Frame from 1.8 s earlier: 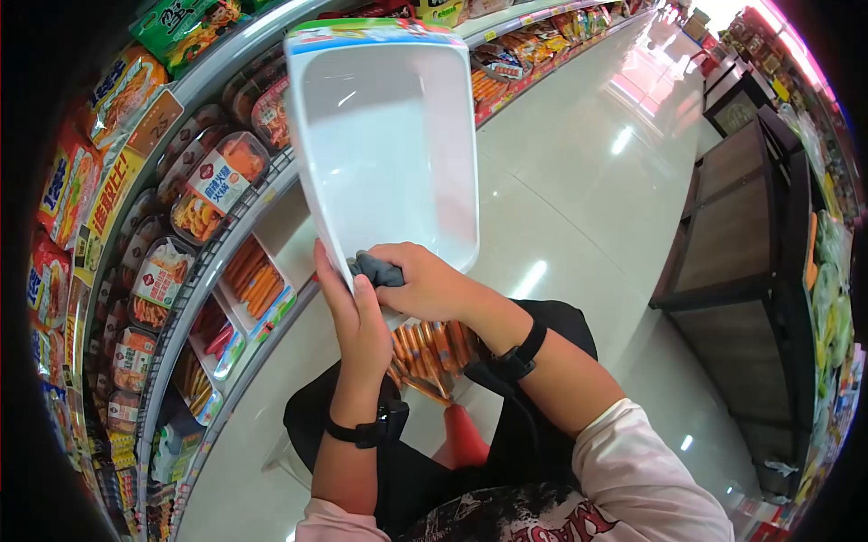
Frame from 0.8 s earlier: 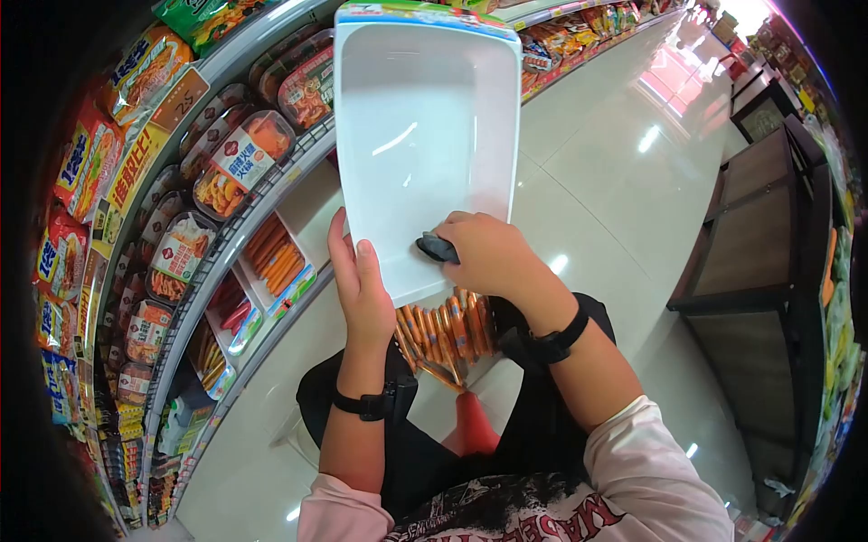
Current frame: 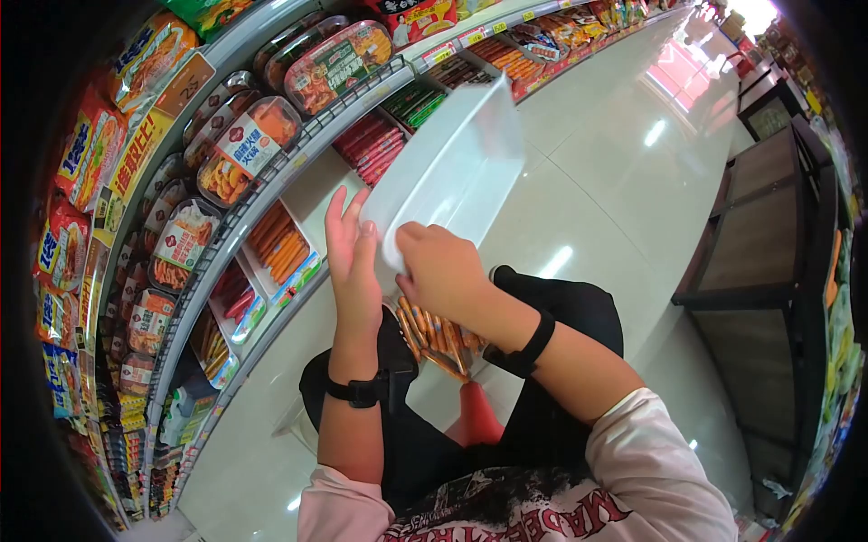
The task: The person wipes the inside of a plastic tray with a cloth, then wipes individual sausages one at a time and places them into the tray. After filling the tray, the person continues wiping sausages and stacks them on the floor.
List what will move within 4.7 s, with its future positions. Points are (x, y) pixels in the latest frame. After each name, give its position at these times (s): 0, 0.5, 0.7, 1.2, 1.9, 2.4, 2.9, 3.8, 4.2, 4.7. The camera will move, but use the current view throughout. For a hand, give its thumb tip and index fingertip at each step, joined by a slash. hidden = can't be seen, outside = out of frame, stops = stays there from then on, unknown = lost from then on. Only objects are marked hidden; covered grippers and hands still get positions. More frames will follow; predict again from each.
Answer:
white plastic tray: (448, 176) (449, 198) (436, 174) (425, 166) (462, 165) (456, 175) (443, 166) (454, 171) (450, 178) (455, 172)
gray cloth: (443, 229) (441, 226) (423, 221) (487, 171) (406, 250) (491, 187) (404, 264) (434, 203) (495, 166) (413, 234)
left hand: (375, 221)/(347, 188) (425, 262)/(381, 204) (406, 242)/(363, 197) (378, 255)/(339, 210) (407, 242)/(368, 207) (371, 245)/(348, 213) (374, 229)/(361, 208) (372, 232)/(362, 208) (382, 238)/(369, 208) (393, 235)/(369, 203)
right hand: (407, 276)/(407, 245) (405, 229)/(413, 200) (392, 236)/(397, 189) (487, 184)/(501, 156) (398, 266)/(395, 245) (497, 202)/(496, 184) (405, 279)/(397, 259) (431, 212)/(434, 190) (487, 172)/(496, 153) (416, 243)/(408, 225)

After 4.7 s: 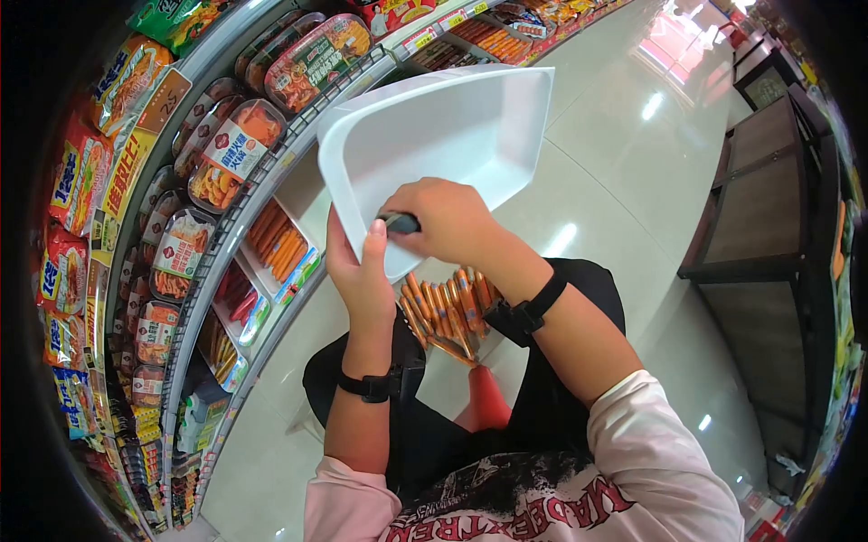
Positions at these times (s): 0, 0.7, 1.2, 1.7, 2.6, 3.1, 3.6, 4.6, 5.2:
white plastic tray: (437, 156) (425, 164) (427, 161) (429, 175) (497, 190) (311, 123) (369, 114) (402, 189) (362, 161)
gray cloth: (400, 222) (471, 177) (396, 233) (436, 216) (408, 257) (472, 154) (488, 186) (503, 229) (411, 242)
left hand: (377, 225)/(352, 194) (387, 256)/(333, 199) (365, 235)/(330, 199) (363, 234)/(330, 199) (392, 228)/(381, 203) (323, 221)/(327, 195) (370, 229)/(369, 209) (319, 256)/(314, 243) (379, 217)/(408, 213)
right hand: (403, 230)/(395, 213) (463, 188)/(464, 164) (404, 254)/(383, 227) (446, 231)/(440, 217) (418, 272)/(406, 260) (472, 157)/(447, 121) (452, 156)/(465, 133) (494, 182)/(487, 195) (397, 227)/(401, 222)

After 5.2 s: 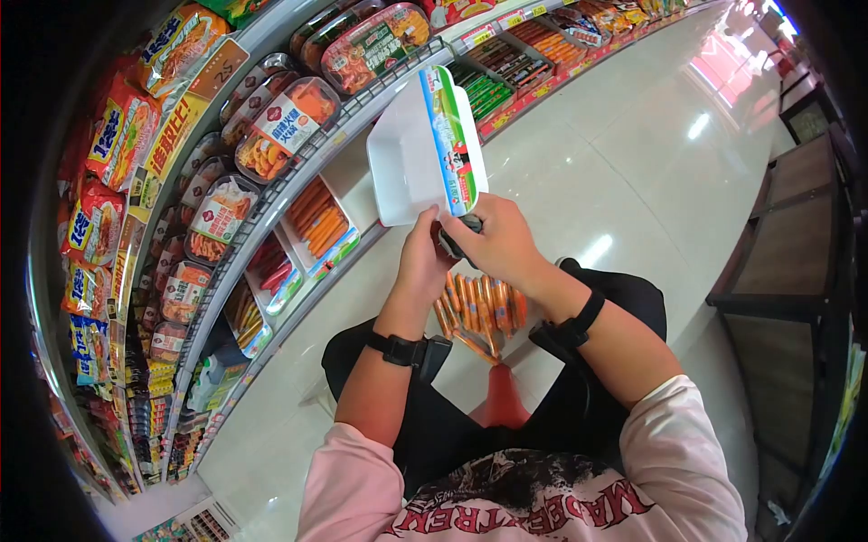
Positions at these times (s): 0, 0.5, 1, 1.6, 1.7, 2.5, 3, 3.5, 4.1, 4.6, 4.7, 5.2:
white plastic tray: (425, 152) (439, 192) (417, 195) (370, 195) (377, 195) (370, 171) (369, 175) stops
gray cloth: (458, 234) (521, 244) (473, 264) (521, 251) (528, 255) (542, 264) (548, 267) (571, 276) (570, 285) (539, 291) (528, 280) (470, 239)
orange wrapped sausage: (442, 317) (442, 317) (442, 317) (442, 317) (442, 317) (442, 317) (442, 317) (442, 317) (440, 297) (448, 297) (449, 285) (422, 237)
left hand: (427, 206)/(455, 206) (409, 246)/(417, 255) (383, 258)/(403, 276) (366, 244)/(377, 251) (367, 241)/(377, 249) (387, 211)/(360, 220) (370, 220)/(365, 224) (448, 291)/(438, 292) (458, 293)/(444, 296) (454, 301)/(451, 300) (459, 292)/(458, 292) (427, 214)/(434, 211)
right hand: (447, 219)/(450, 214) (502, 197)/(491, 211) (450, 228)/(443, 237) (457, 275)/(468, 270) (462, 281)/(476, 277) (481, 291)/(497, 290) (490, 295)/(501, 294) (517, 306)/(528, 305) (518, 327)/(515, 313) (499, 325)/(499, 325) (486, 313)/(486, 311) (458, 210)/(459, 211)

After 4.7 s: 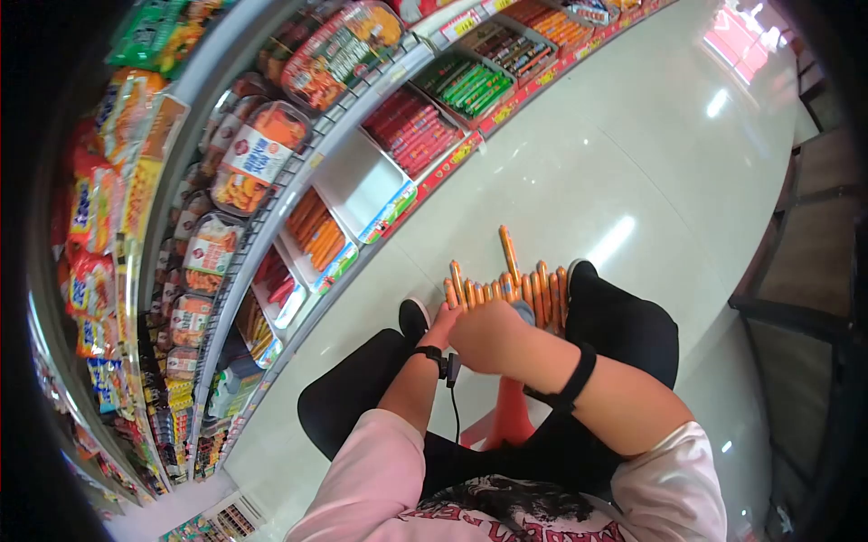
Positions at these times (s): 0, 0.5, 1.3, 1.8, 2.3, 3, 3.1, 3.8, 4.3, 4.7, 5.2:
gray cloth: (522, 313) (449, 281) (440, 296) (369, 242) (464, 206) (415, 216) (421, 208) (420, 215) (456, 210) (483, 193) (444, 203)
orange wrapped sausage: (452, 298) (390, 289) (376, 291) (343, 284) (366, 268) (404, 263) (404, 266) (397, 261) (394, 308) (421, 256) (404, 218)
left hand: (463, 305)/(462, 303) (400, 254)/(411, 245) (425, 266)/(425, 263) (391, 254)/(400, 235) (417, 262)/(425, 235) (433, 256)/(431, 248) (434, 258)/(431, 251) (423, 255)/(406, 249) (409, 270)/(422, 323) (448, 263)/(414, 274) (406, 237)/(432, 282)
right hand: (475, 351)/(476, 348) (432, 251)/(435, 249) (426, 221)/(433, 217) (391, 260)/(384, 251) (464, 170)/(436, 183) (431, 182)/(411, 188) (437, 176)/(418, 185) (422, 186)/(391, 204) (475, 162)/(422, 180) (501, 153)/(468, 170) (456, 165)/(416, 167)

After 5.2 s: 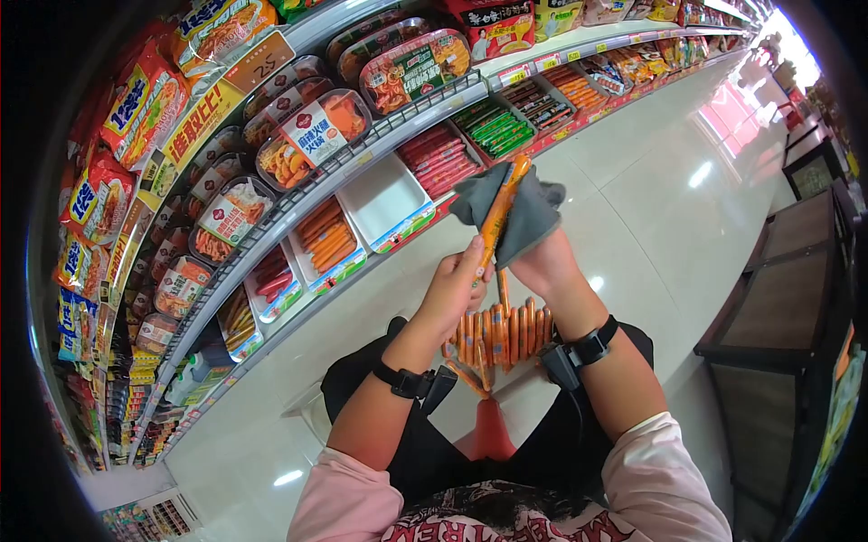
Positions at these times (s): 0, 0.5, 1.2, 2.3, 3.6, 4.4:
gray cloth: (515, 213) (518, 220) (524, 217) (532, 214) (480, 245) (505, 239)
orange wrapped sausage: (500, 213) (525, 234) (530, 230) (527, 227) (467, 216) (446, 236)
left hand: (475, 235)/(486, 277) (503, 253)/(507, 291) (511, 260)/(510, 290) (509, 261)/(492, 271) (449, 230)/(456, 241) (390, 221)/(406, 237)
right hand: (533, 185)/(497, 179) (533, 188)/(500, 196) (544, 179)/(519, 188) (543, 185)/(522, 195) (464, 261)/(457, 257) (500, 220)/(486, 239)

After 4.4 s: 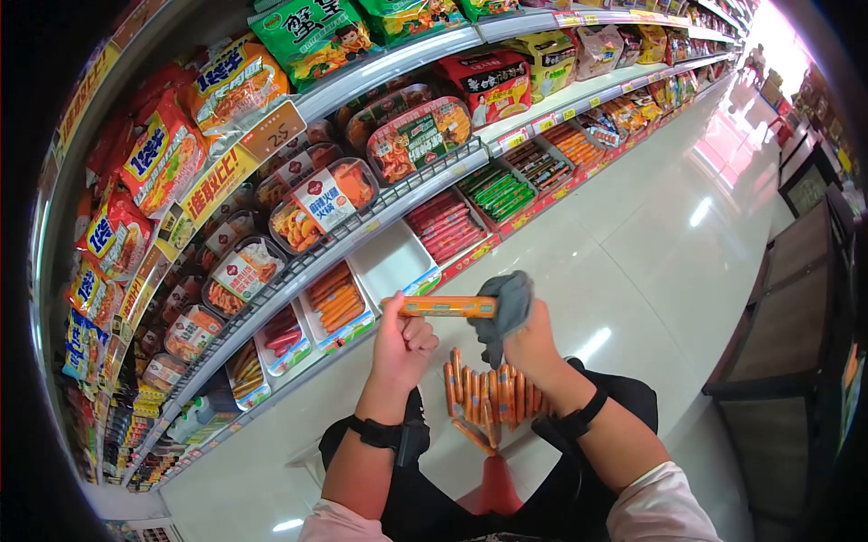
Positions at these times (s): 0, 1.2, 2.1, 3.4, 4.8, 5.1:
gray cloth: (505, 309) (484, 319) (500, 345) (485, 355) (480, 361) (471, 336)
orange wrapped sausage: (449, 306) (402, 283) (410, 278) (410, 281) stops
orange wrapped sausage: (449, 389) (449, 389) (449, 389) (449, 389) (447, 371) (434, 318)
left hand: (397, 291)/(412, 307) (379, 280)/(391, 288) (421, 296)/(411, 287) (415, 290)/(396, 293) (454, 370)/(448, 373) (446, 311)/(447, 323)
right hand: (499, 292)/(487, 309) (499, 340)/(505, 338) (512, 365)/(519, 359) (502, 379)/(505, 369) (497, 377)/(502, 372) (482, 347)/(487, 349)

